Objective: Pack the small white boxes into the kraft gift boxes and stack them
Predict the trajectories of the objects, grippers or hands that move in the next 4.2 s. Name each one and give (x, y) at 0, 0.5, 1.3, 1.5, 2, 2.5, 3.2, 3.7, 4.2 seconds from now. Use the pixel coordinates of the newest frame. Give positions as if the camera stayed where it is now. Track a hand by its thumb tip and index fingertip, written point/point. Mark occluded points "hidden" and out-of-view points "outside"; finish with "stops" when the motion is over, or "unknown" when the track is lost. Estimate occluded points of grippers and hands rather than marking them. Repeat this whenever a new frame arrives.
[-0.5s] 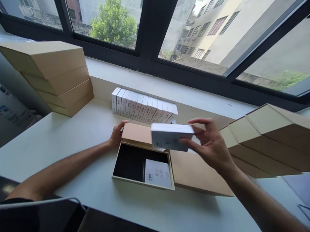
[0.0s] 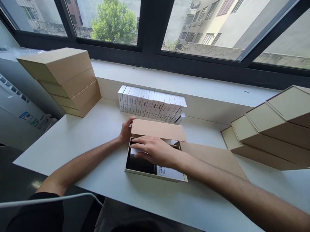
small white printed box: (139, 150) (141, 162) (136, 165) stops
small white printed box: (180, 119) (180, 119) (180, 119) (180, 119) (183, 119) (183, 118) (208, 118) (161, 158) (138, 157)
right hand: (134, 156)/(130, 149) (144, 169)/(145, 157) (136, 165)/(131, 156) (175, 131)/(167, 136) (183, 117)/(183, 117) (180, 118)/(183, 113) (214, 113)/(213, 113) (179, 149)/(168, 148) (145, 152)/(142, 144)

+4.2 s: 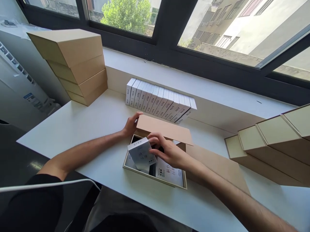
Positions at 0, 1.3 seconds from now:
small white printed box: (142, 153) (137, 160)
right hand: (150, 149)/(148, 141) (140, 152)/(136, 145)

